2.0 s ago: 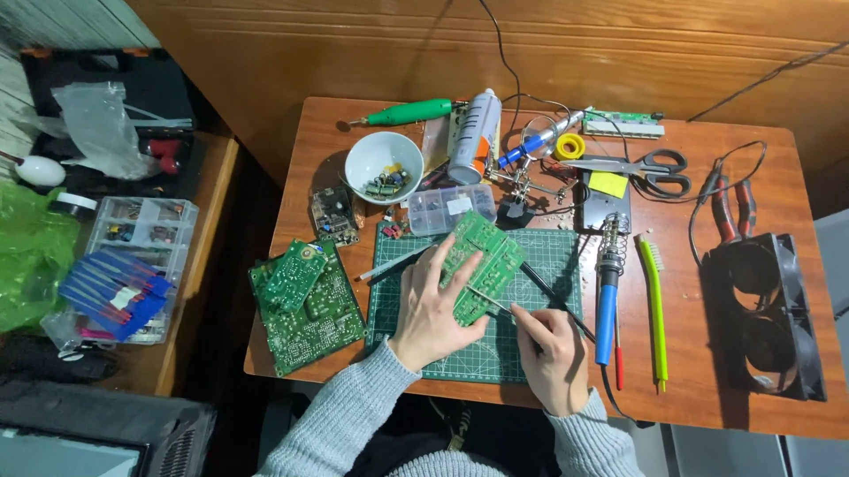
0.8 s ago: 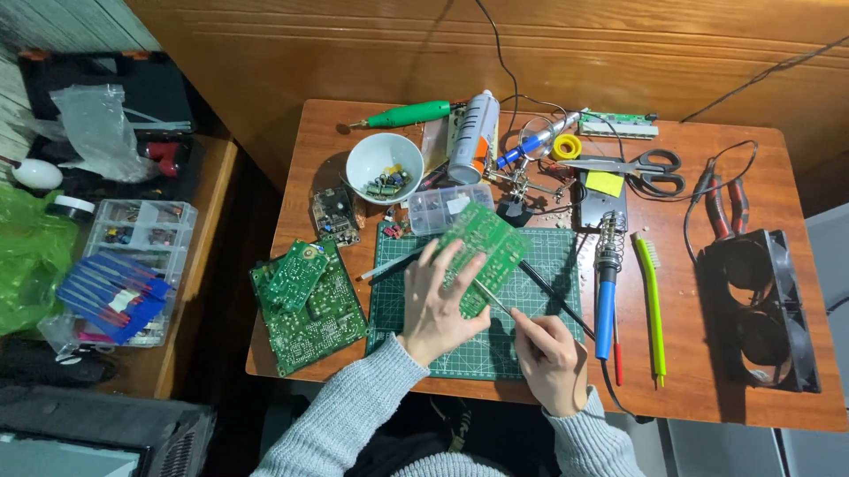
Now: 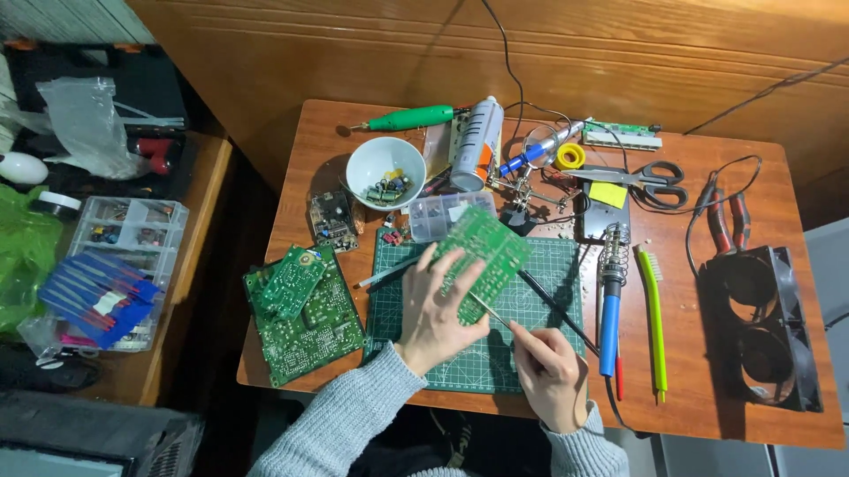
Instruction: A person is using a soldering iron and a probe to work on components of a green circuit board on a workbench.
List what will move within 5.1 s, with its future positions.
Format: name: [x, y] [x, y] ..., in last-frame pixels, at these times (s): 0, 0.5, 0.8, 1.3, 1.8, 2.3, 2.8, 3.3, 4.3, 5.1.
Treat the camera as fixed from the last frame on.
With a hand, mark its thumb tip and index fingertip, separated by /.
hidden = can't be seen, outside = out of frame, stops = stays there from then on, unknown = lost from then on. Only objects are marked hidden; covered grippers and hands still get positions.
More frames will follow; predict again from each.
left hand: [487, 311]/[478, 261] [490, 315]/[480, 264] [490, 316]/[484, 268] [490, 315]/[482, 267] [492, 317]/[483, 268] [495, 321]/[493, 276] [495, 320]/[487, 270] [495, 319]/[490, 274] [491, 317]/[483, 270] [498, 317]/[488, 282]
right hand: [520, 342]/[515, 320] [521, 341]/[517, 321] [519, 340]/[513, 322] [519, 338]/[515, 319] [519, 340]/[513, 321] [518, 340]/[513, 318] [521, 341]/[516, 320] [520, 338]/[515, 317] [523, 330]/[524, 313] [502, 321]/[500, 320]

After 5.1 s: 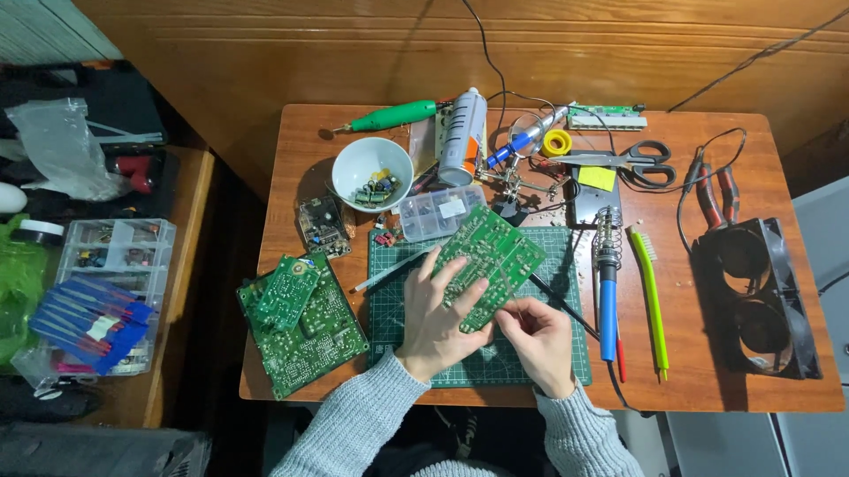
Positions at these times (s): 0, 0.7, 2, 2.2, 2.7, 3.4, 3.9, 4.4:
thin metal probe with red handle: [515, 313] [515, 314] [518, 305] [518, 305] [514, 304] [528, 297] stops
left hand: [496, 311]/[483, 278] [490, 311]/[488, 274] [492, 315]/[493, 282] [496, 316]/[496, 286] [496, 317]/[497, 287] [497, 319]/[491, 282] [493, 321]/[493, 287] [497, 322]/[500, 292]

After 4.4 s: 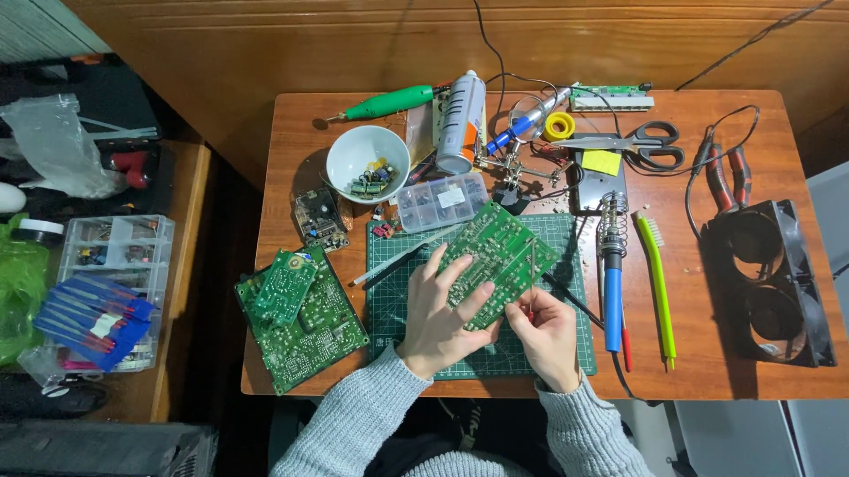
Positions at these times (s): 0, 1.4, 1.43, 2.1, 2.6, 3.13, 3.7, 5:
left hand: [498, 314]/[499, 283] [493, 309]/[507, 294] [493, 309]/[507, 294] [493, 307]/[503, 286] [495, 310]/[499, 281] [496, 313]/[497, 281] [499, 317]/[496, 279] [496, 316]/[484, 271]
right hand: [508, 305]/[509, 312] [509, 306]/[507, 309] [509, 306]/[507, 309] [509, 306]/[505, 306] [510, 301]/[507, 307] [515, 300]/[509, 309] [523, 293]/[510, 310] [502, 310]/[508, 307]

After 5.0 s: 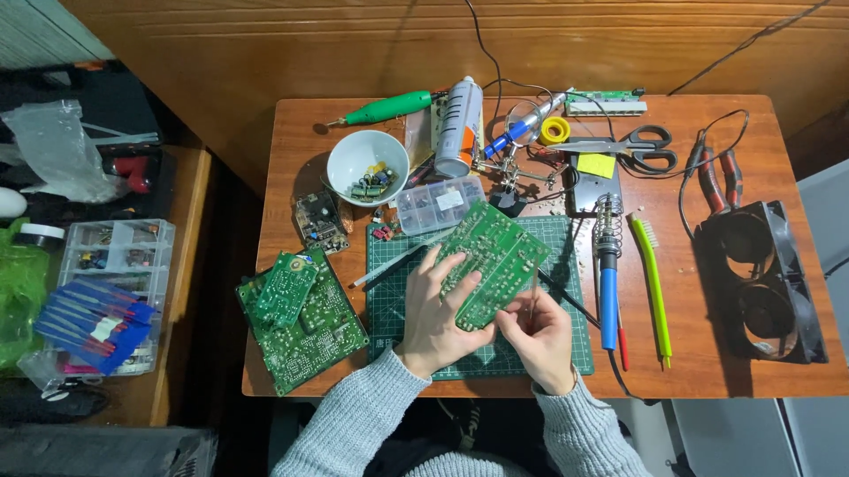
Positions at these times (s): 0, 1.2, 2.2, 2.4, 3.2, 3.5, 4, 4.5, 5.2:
light green circuit board: [487, 264] [496, 271] [500, 273] [500, 274] [502, 274] [503, 275] [505, 278] stops
thin metal probe with red handle: [535, 290] [544, 282] [549, 283] stops
left hand: [494, 317]/[482, 272] [497, 325]/[497, 285] [499, 326]/[509, 300] [500, 327]/[508, 300] [500, 326]/[512, 304] [493, 322]/[518, 311] [495, 319]/[522, 326] stops
right hand: [500, 311]/[507, 308] [509, 304]/[517, 300] [513, 297]/[518, 296] [515, 298]/[520, 295] [512, 301]/[519, 297] [511, 301]/[518, 295] [512, 300]/[519, 289] [515, 304]/[523, 293] [519, 305]/[525, 294]

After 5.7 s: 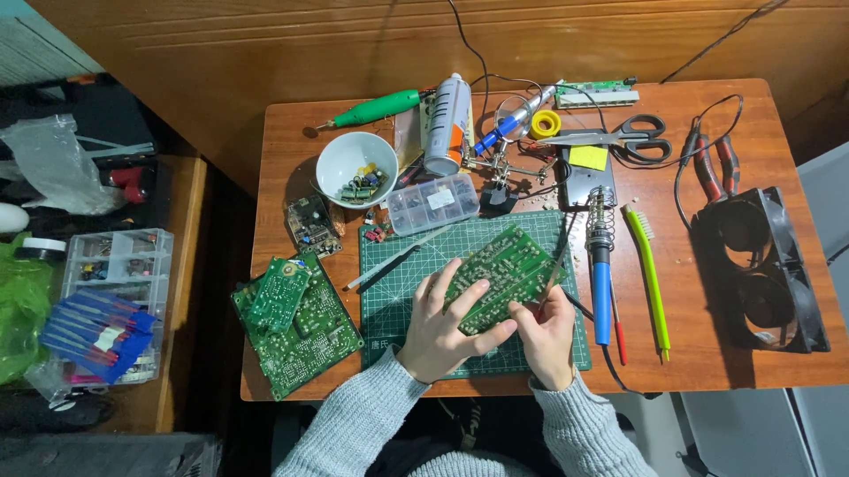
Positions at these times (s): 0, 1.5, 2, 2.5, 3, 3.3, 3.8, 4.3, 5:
light green circuit board: [503, 280] [496, 272] [459, 263] [460, 252] [457, 249] stops
thin metal probe with red handle: [549, 285] [551, 292] [515, 296] [512, 293] [496, 293] [494, 294] [492, 296] [494, 299] [499, 303]
left hand: [496, 322]/[518, 326] [498, 360]/[428, 247] [475, 320]/[410, 228] [444, 279]/[408, 226] [442, 277]/[405, 228] [443, 279]/[411, 230] [440, 281]/[408, 232] [439, 281]/[409, 232] [441, 282]/[402, 235]
right hand: [515, 299]/[523, 295] [530, 291]/[524, 290] [515, 297]/[504, 299] [513, 299]/[506, 283] [501, 303]/[496, 293] [499, 305]/[496, 296] [500, 304]/[495, 302] [501, 306]/[500, 313] [505, 311]/[503, 314]

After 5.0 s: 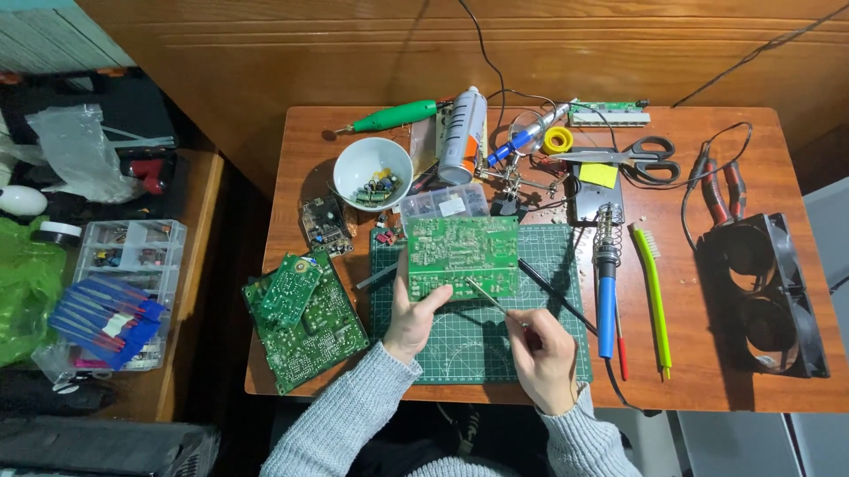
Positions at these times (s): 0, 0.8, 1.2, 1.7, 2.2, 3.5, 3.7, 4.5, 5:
right hand: [511, 320]/[509, 323] [512, 322]/[510, 327] [511, 320]/[507, 317] [515, 326]/[513, 331] [516, 326]/[511, 320] [514, 321]/[509, 299] [514, 322]/[509, 301] stops

